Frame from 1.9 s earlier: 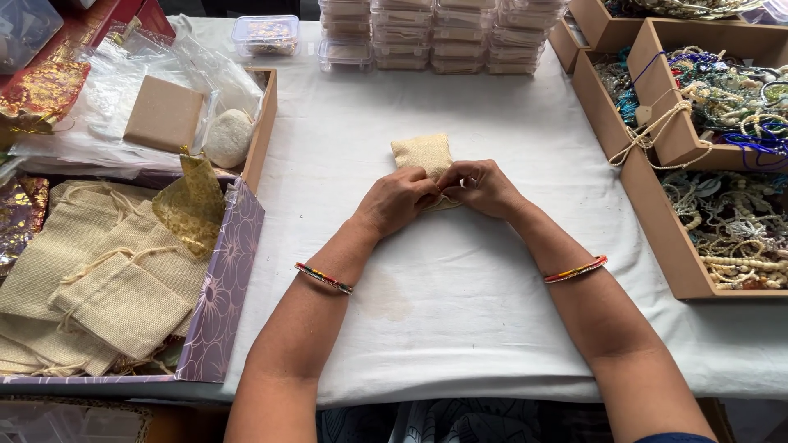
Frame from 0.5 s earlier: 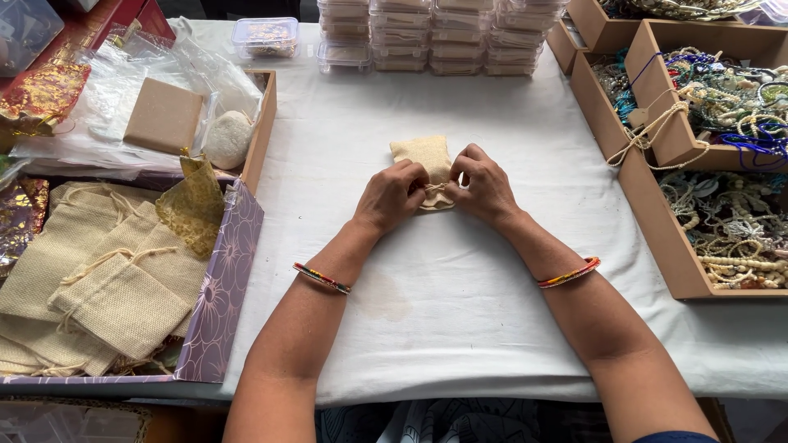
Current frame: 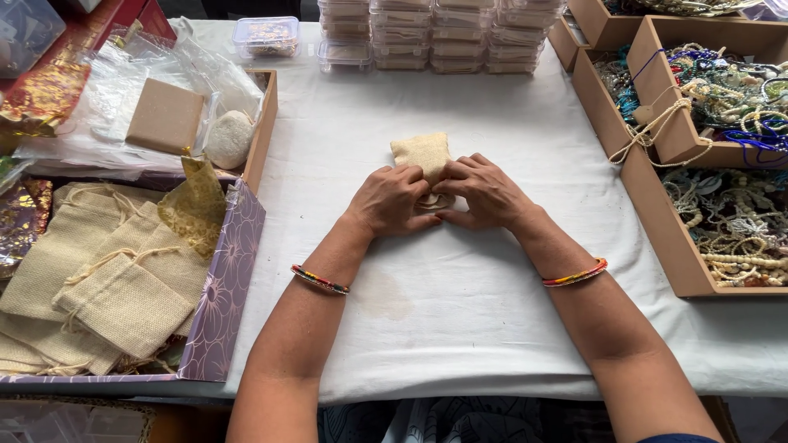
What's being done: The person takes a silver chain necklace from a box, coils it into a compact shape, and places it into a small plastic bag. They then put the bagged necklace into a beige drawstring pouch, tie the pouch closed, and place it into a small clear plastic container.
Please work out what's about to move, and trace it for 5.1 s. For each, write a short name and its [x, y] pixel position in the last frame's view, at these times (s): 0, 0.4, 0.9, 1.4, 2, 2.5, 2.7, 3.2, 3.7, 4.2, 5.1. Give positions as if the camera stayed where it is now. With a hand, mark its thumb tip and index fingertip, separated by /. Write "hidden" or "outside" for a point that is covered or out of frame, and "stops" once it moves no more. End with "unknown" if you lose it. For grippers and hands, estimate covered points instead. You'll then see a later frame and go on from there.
beige drawstring pouch: [424, 166] [421, 160] [424, 162] [424, 161] [426, 163] [427, 168] [425, 168] [428, 168] [431, 177] [430, 173] [430, 184]
left hand: [438, 218]/[419, 193] [425, 190]/[413, 190] [421, 184]/[422, 180] [420, 181]/[415, 180] [432, 189]/[419, 179] [431, 185]/[415, 183] [433, 184]/[414, 182] [435, 186]/[421, 183] [428, 174]/[420, 173] [425, 174]/[411, 169] [431, 186]/[413, 185]
right hand: [440, 216]/[436, 194] [434, 197]/[431, 183] [431, 196]/[435, 186] [436, 189]/[438, 181] [440, 181]/[434, 174] [432, 187]/[426, 179] [433, 186]/[426, 176] [433, 189]/[437, 181] [435, 183]/[431, 172] [436, 176]/[442, 174] [438, 186]/[450, 184]

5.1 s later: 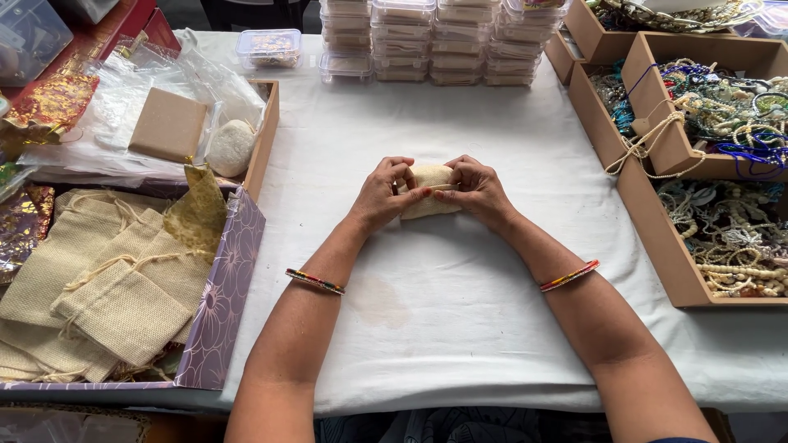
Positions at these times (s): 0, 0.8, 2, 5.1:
beige drawstring pouch: [430, 191] [425, 190] [412, 190] [440, 173]
left hand: [431, 193]/[413, 192] [429, 196]/[412, 195] [412, 173]/[403, 182] outside
right hand: [437, 193]/[449, 191] [433, 190]/[439, 185] [419, 212]/[413, 180] [445, 191]/[446, 155]

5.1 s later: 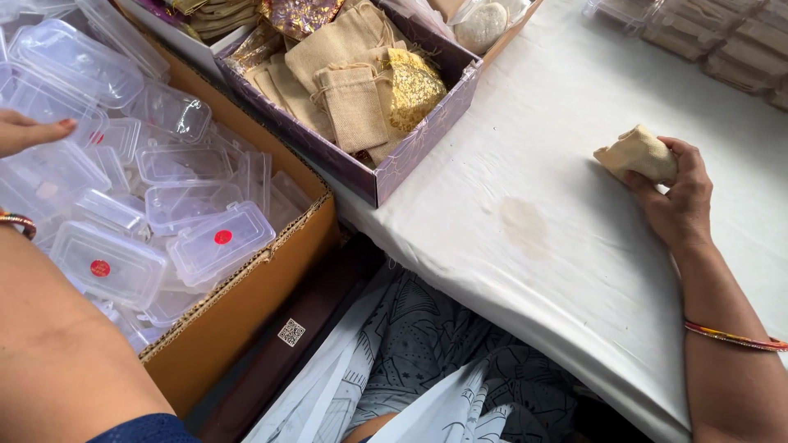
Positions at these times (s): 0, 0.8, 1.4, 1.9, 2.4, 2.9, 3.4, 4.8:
beige drawstring pouch: [637, 155] [640, 159] [682, 169] [691, 175] [674, 172] [617, 176] [602, 179] [603, 187]
small clear plastic container with red sticker: hidden [369, 57] [614, 162] [608, 148] [613, 144] [625, 168] [616, 172] [617, 179]
left hand: [79, 124]/[51, 139] [429, 59]/[409, 35] [583, 193]/[632, 164] [583, 167]/[579, 123] [585, 160]/[585, 132] [562, 194]/[622, 125] [591, 208]/[589, 156] [600, 210]/[596, 165]
right hand: [627, 175]/[658, 141] [632, 175]/[665, 143] [684, 178]/[713, 168] [703, 177]/[742, 192] [683, 176]/[719, 178] [610, 191]/[645, 170] [623, 172]/[626, 167] [620, 176]/[629, 193]

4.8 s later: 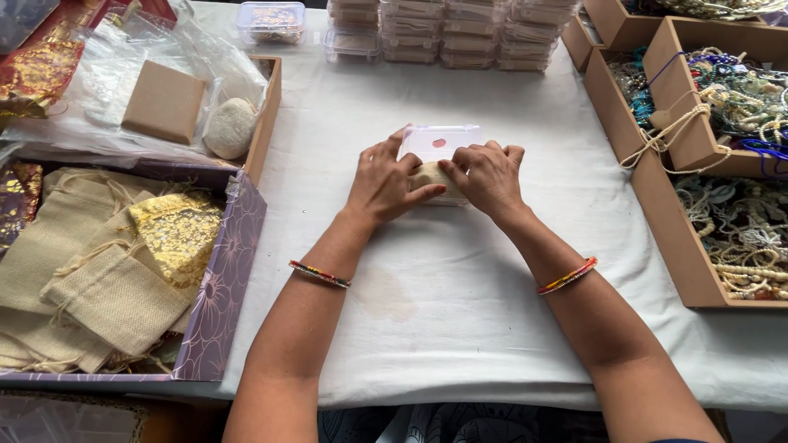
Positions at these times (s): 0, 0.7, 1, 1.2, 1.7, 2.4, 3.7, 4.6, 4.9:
small clear plastic container with red sticker: [438, 167] [441, 184] [439, 185] [441, 181] [431, 172] stops
left hand: [443, 199]/[417, 165] [426, 187]/[424, 170] [433, 213]/[430, 166] [434, 193]/[430, 162] [433, 191]/[429, 158] [430, 185]/[423, 161] [425, 168]/[424, 147] [423, 170]/[417, 146] [446, 180]/[440, 152]
right hand: [439, 164]/[454, 172] [438, 191]/[441, 169] [443, 212]/[439, 172] [439, 208]/[438, 163] [443, 193]/[437, 163] [442, 184]/[440, 155] [443, 175]/[455, 132] [442, 179]/[448, 139] [439, 186]/[460, 123]

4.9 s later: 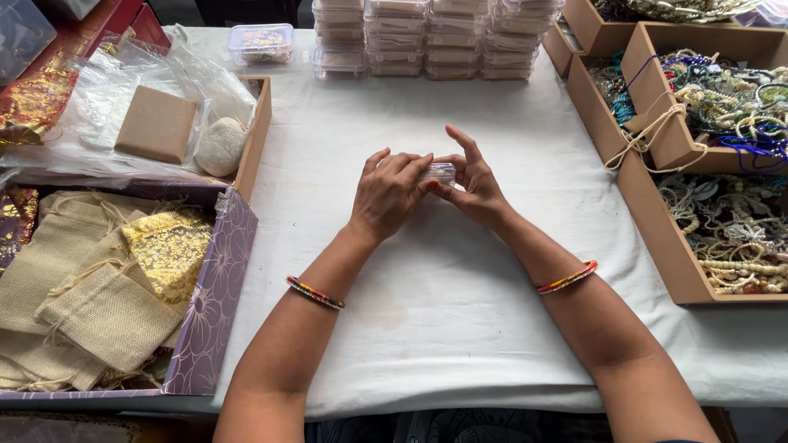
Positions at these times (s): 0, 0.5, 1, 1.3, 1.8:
right hand: [430, 189]/[448, 128] [427, 190]/[437, 147] [439, 176]/[444, 146] [438, 175]/[442, 146] [437, 172]/[437, 150]

